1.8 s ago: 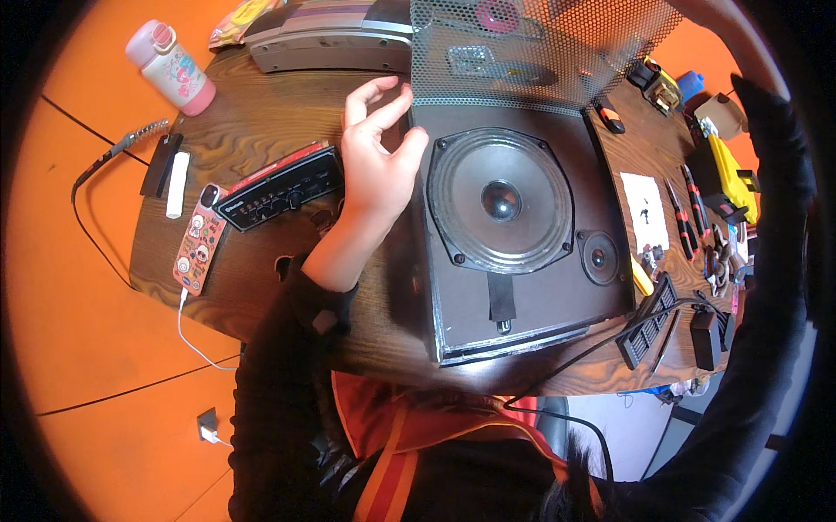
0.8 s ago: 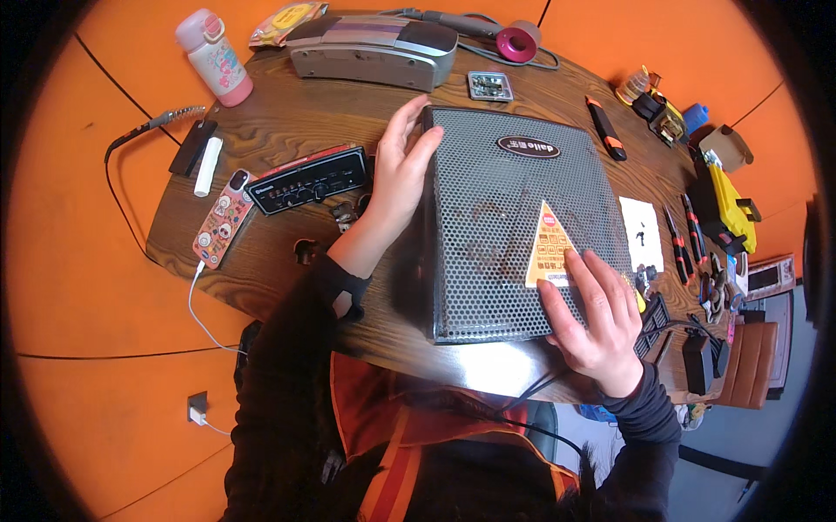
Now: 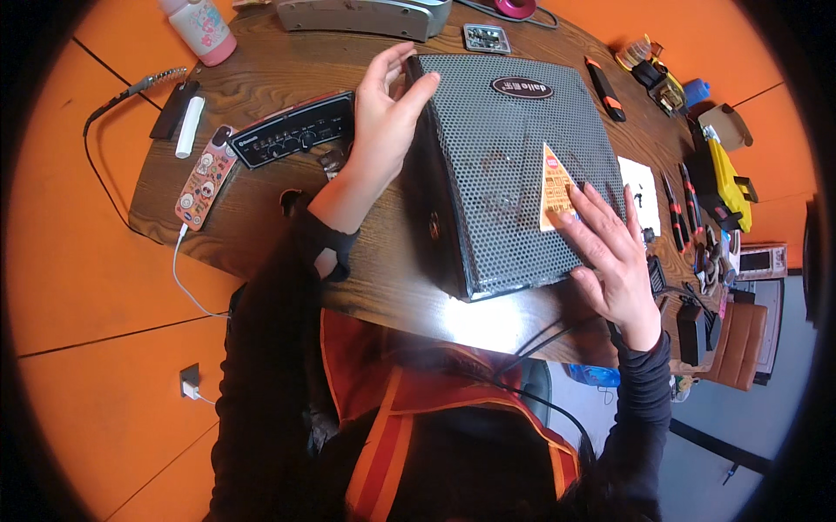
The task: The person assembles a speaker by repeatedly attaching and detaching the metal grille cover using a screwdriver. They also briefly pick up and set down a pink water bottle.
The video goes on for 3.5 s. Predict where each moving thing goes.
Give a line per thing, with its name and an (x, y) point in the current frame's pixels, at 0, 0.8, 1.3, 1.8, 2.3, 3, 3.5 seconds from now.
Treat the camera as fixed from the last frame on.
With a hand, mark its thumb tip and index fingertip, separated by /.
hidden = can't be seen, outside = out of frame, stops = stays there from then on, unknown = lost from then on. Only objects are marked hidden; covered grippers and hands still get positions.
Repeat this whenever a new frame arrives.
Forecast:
perforated metal speaker grille: (520, 172) (529, 163) (524, 181) (515, 185) (509, 179) (518, 211) (505, 216)
black speaker cabinet: (503, 183) (511, 169) (522, 189) (517, 193) (511, 187) (516, 217) (504, 222)
left hand: (435, 72)/(414, 45) (495, 243)/(454, 160) (440, 232)/(416, 141) (386, 223)/(361, 143) (390, 218)/(353, 146) (408, 316)/(366, 198) (415, 305)/(367, 203)
right hand: (564, 271)/(558, 218) (627, 229)/(627, 185) (595, 277)/(613, 218) (536, 312)/(593, 241) (538, 316)/(565, 259) (567, 326)/(587, 265) (561, 315)/(588, 263)

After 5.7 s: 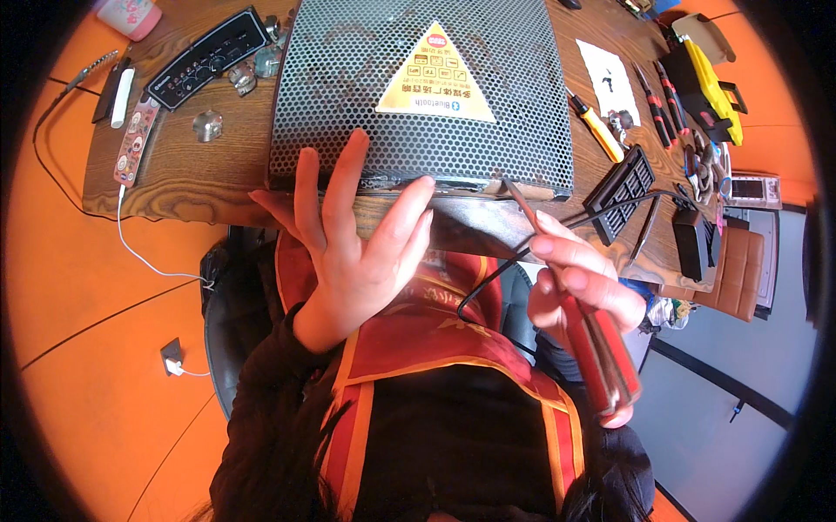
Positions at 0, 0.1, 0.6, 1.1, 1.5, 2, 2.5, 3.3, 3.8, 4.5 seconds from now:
black speaker cabinet: (425, 91) (424, 91) (417, 98) (411, 99) (408, 99) (412, 99) (419, 95) (412, 95) stops
red-handled flathead screwdriver: (575, 313) (570, 309) (521, 372) (485, 329) (455, 321) (469, 317) (655, 244) (542, 332) (464, 333) (445, 324)
left hand: (421, 207)/(428, 187) (421, 207)/(428, 187) (380, 189)/(241, 101) (373, 173)/(263, 94) (369, 175)/(281, 92) (364, 172)/(283, 93) (345, 165)/(315, 65) (364, 165)/(281, 38) (360, 169)/(280, 40) (362, 162)/(279, 44)
right hand: (541, 322)/(556, 277) (537, 319)/(548, 278) (489, 343)/(524, 372) (457, 298)/(476, 309) (441, 295)/(432, 318) (458, 372)/(445, 302) (667, 265)/(719, 220) (497, 341)/(518, 319) (447, 388)/(432, 343) (446, 386)/(418, 405)

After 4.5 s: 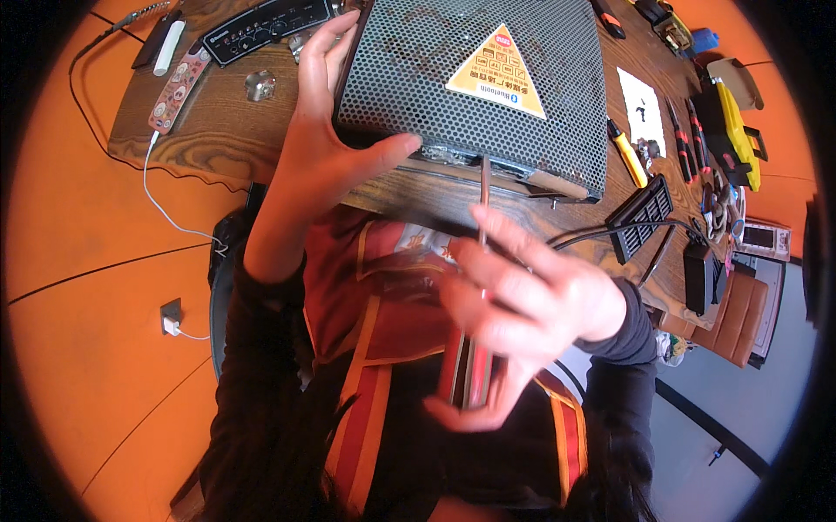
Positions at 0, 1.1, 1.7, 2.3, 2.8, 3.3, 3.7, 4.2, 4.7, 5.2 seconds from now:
perforated metal speaker grille: (477, 78) (481, 77) (478, 74) (483, 68) (487, 66) (494, 55) (492, 42) (465, 36) (475, 39) (461, 29)
black speaker cabinet: (473, 89) (480, 88) (477, 86) (481, 80) (484, 76) (491, 64) (485, 46) (433, 37) (431, 40) (415, 31)
red-handled flathead screwdriver: (475, 307) (715, 200) (684, 157) (722, 180) (695, 163) (698, 176) (670, 139) (682, 41) outside outside
left hand: (418, 142)/(355, 19) (407, 136)/(420, 103) (393, 136)/(417, 109) (405, 144)/(422, 116) (388, 132)/(411, 106) (397, 142)/(419, 116) (410, 150)/(395, 55) (463, 189)/(387, 63) (472, 208)/(408, 75) (450, 173)/(408, 68)
right hand: (468, 367)/(441, 381) (751, 233)/(718, 163) (703, 106)/(657, 172) (764, 137)/(707, 190) (733, 113)/(692, 173) (698, 128)/(663, 180) (701, 108)/(674, 139) (705, 13)/outside outside unknown

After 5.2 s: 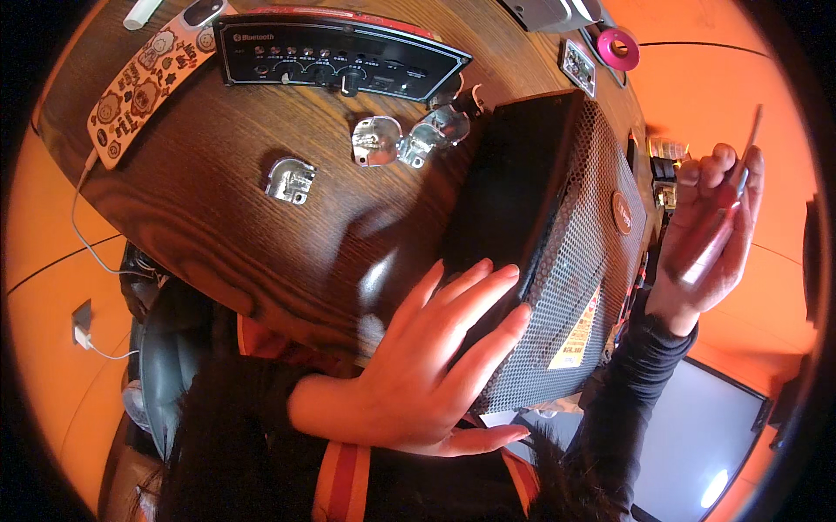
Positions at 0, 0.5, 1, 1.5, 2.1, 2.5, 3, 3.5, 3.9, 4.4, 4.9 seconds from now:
perforated metal speaker grille: (575, 268) (571, 263) (558, 289) (566, 274) (586, 283) (585, 296) (557, 302) (525, 305) (531, 302) (525, 298) (518, 294)
black speaker cabinet: (536, 235) (533, 219) (535, 208) (547, 203) (557, 272) (559, 292) (553, 309) (523, 315) (532, 309) (524, 305) (536, 317)
red-handled flathead screwdriver: (729, 209) (703, 156) (664, 147) (697, 142) (697, 307) (600, 424) (578, 379) (605, 357) (597, 358) (628, 314) (630, 305)
left hand: (521, 431)/(523, 311) (518, 398)/(538, 284) (523, 349)/(542, 245) (518, 333)/(542, 229) (528, 351)/(535, 274) (551, 187)/(538, 68) (459, 242)/(464, 169) (514, 197)/(505, 106) (507, 202)/(511, 110) (504, 184)/(509, 96) (515, 325)/(619, 220)
right hand: (743, 199)/(746, 142) (749, 200)/(694, 113) (721, 153)/(641, 103) (697, 128)/(670, 82) (711, 328)/(691, 266) (618, 403)/(615, 394) (564, 355)/(583, 364) (591, 340)/(606, 338) (579, 333)/(602, 339) (626, 285)/(636, 291) (625, 277)/(637, 285)

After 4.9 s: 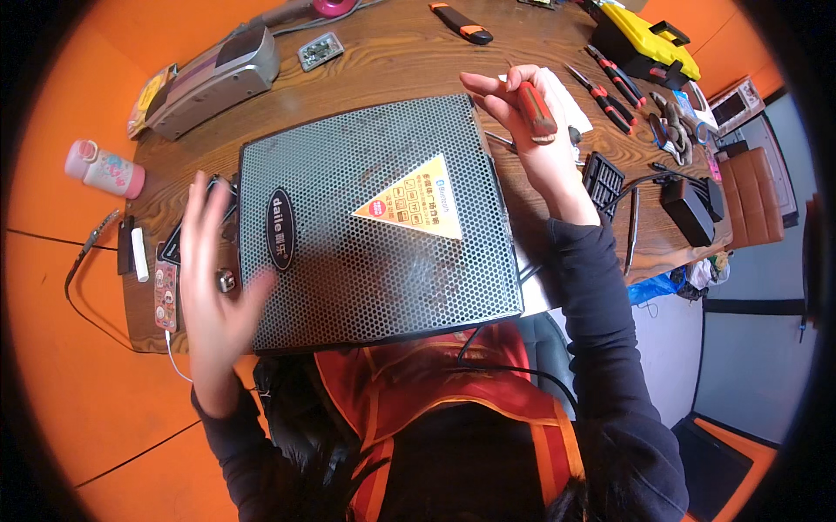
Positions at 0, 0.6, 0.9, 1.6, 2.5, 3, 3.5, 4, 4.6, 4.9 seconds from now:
perforated metal speaker grille: (376, 224) (375, 217) (374, 217) (375, 213) (385, 185) (375, 66) (346, 66) (350, 67) (368, 56) (370, 58)
black speaker cabinet: (381, 228) (378, 222) (384, 223) (380, 221) (372, 224) (372, 224) (372, 224) (372, 224) (358, 219) (354, 221)
red-handled flathead screwdriver: (533, 107) (518, 112) (515, 114) (515, 109) (582, 102) (580, 95) (590, 57) (562, 61) (539, 92) (536, 94)
left hand: (285, 260)/(231, 174) (357, 352)/(371, 276) (337, 317)/(353, 288) (288, 268)/(303, 260) (237, 238)/(259, 202) (193, 129)/(241, 59) (261, 16)/outside (269, 14)/outside (247, 48)/outside (240, 64)/(290, 25)
right hand: (488, 98)/(504, 87) (486, 104)/(492, 96) (484, 106)/(486, 100) (478, 106)/(486, 99) (583, 83)/(570, 86) (589, 79)/(569, 85) (561, 18)/(556, 3) (499, 59)/(517, 50) (494, 78)/(502, 61) (498, 90)/(503, 75)

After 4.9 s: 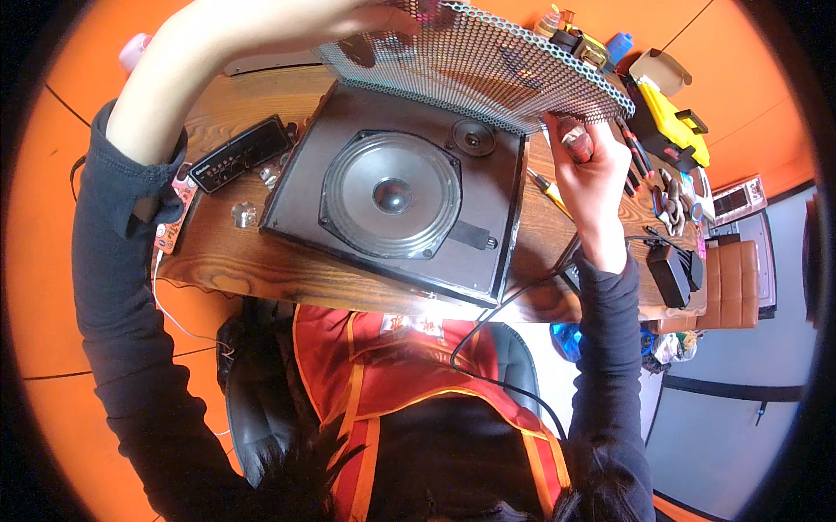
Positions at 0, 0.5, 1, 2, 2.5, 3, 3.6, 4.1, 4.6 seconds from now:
perforated metal speaker grille: (477, 68) (493, 99) (406, 179) (418, 176) (424, 165) (425, 166) (424, 178) (518, 84) (511, 92)
black speaker cabinet: (402, 193) (398, 192) (408, 195) (423, 168) (426, 164) (425, 166) (423, 189) (407, 195) (407, 198)
red-handled flathead screwdriver: (575, 138) (581, 175) (589, 180) (559, 159) (561, 158) (562, 156) (559, 153) (561, 154) (564, 157)
left hand: (395, 25)/(448, 19) (384, 52)/(419, 37) (356, 211)/(385, 206) (347, 282)/(390, 240) (348, 252)/(355, 210) (339, 251)/(345, 206) (340, 161)/(350, 140) (386, 31)/outside (313, 31)/outside
right hand: (547, 127)/(555, 117) (555, 151)/(558, 137) (560, 174)/(561, 148) (525, 155)/(524, 145) (526, 162)/(530, 151) (524, 159)/(527, 157) (533, 141)/(521, 139) (545, 142)/(542, 135) (545, 142)/(541, 134)

